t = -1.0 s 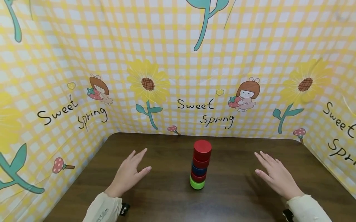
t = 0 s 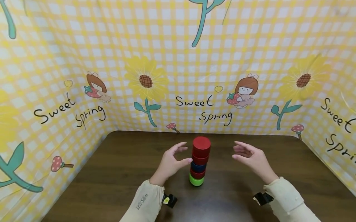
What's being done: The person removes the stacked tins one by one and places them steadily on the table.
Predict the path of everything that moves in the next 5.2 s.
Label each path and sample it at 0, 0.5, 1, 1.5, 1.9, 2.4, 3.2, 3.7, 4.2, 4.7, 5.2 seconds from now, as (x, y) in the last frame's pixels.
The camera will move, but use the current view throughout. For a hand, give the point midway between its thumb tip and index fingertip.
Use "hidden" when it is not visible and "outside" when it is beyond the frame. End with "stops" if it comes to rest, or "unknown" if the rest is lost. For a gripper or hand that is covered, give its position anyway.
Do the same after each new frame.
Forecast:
red round tin: (201, 147) (201, 147) (201, 147) (201, 146) (201, 146) (203, 146) (223, 144) (228, 149) (226, 157) (227, 165) (230, 170)
left hand: (183, 150) (189, 150) (192, 151) (194, 151) stops
right hand: (226, 148) (207, 146) (200, 143) (195, 144) (194, 143) (196, 143) (215, 142) (222, 147) (220, 155) (220, 163) (223, 169)

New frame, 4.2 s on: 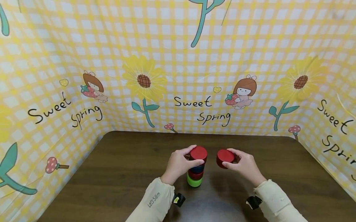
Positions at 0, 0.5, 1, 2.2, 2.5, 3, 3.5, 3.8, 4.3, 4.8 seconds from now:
red round tin: (225, 158) (225, 166) (229, 171) (230, 178) stops
left hand: (194, 152) (194, 152) (194, 152) (194, 152) (194, 152) (193, 151) (188, 154) (189, 159) stops
right hand: (218, 156) (218, 163) (221, 169) (222, 176) (224, 174) (224, 160) (210, 153) (202, 153) (195, 153) (193, 152)

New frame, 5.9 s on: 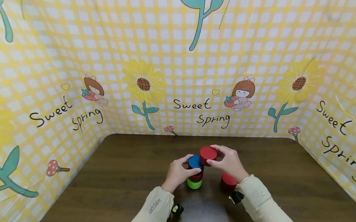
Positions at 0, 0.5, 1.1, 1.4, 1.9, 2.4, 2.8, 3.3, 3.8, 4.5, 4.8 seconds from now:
red round tin: (208, 155) (221, 155) (239, 155) (246, 157) (249, 162) (253, 166) (253, 170) (251, 173) (249, 178) (248, 180) (249, 181)
right hand: (202, 153) (216, 152) (232, 153) (239, 155) (242, 160) (246, 164) (246, 168) (244, 171) (243, 175) (242, 177) (242, 177)

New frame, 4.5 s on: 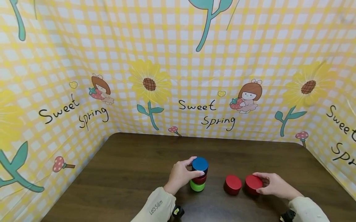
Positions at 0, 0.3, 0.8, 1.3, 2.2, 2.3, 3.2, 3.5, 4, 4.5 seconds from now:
left hand: (195, 163) (195, 163) (195, 162) (195, 163) (195, 163) (194, 163) (190, 167) (189, 167) (189, 168) (192, 168)
right hand: (247, 181) (246, 181) (248, 182) (248, 182) (247, 173) (245, 173) (233, 169) (223, 168) (208, 164) (195, 163)

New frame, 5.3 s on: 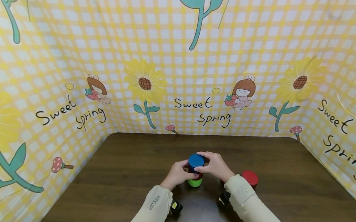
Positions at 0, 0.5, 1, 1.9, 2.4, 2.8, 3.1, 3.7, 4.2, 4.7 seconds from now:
blue round tin: (196, 163) (199, 163) (206, 165) (225, 167) (231, 168) (241, 170) (248, 172) (261, 171) (268, 173) (270, 176)
right hand: (189, 160) (192, 160) (199, 161) (217, 164) (224, 165) (233, 168) (241, 168) (254, 167) (262, 169) (264, 172)

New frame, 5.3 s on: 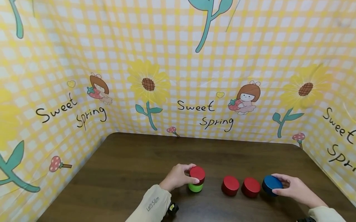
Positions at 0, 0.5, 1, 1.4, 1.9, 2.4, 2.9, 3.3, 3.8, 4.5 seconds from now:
right hand: (265, 181) (263, 182) (263, 182) (262, 183) (263, 184) (268, 180) (259, 175) (245, 173) (239, 175) (231, 173)

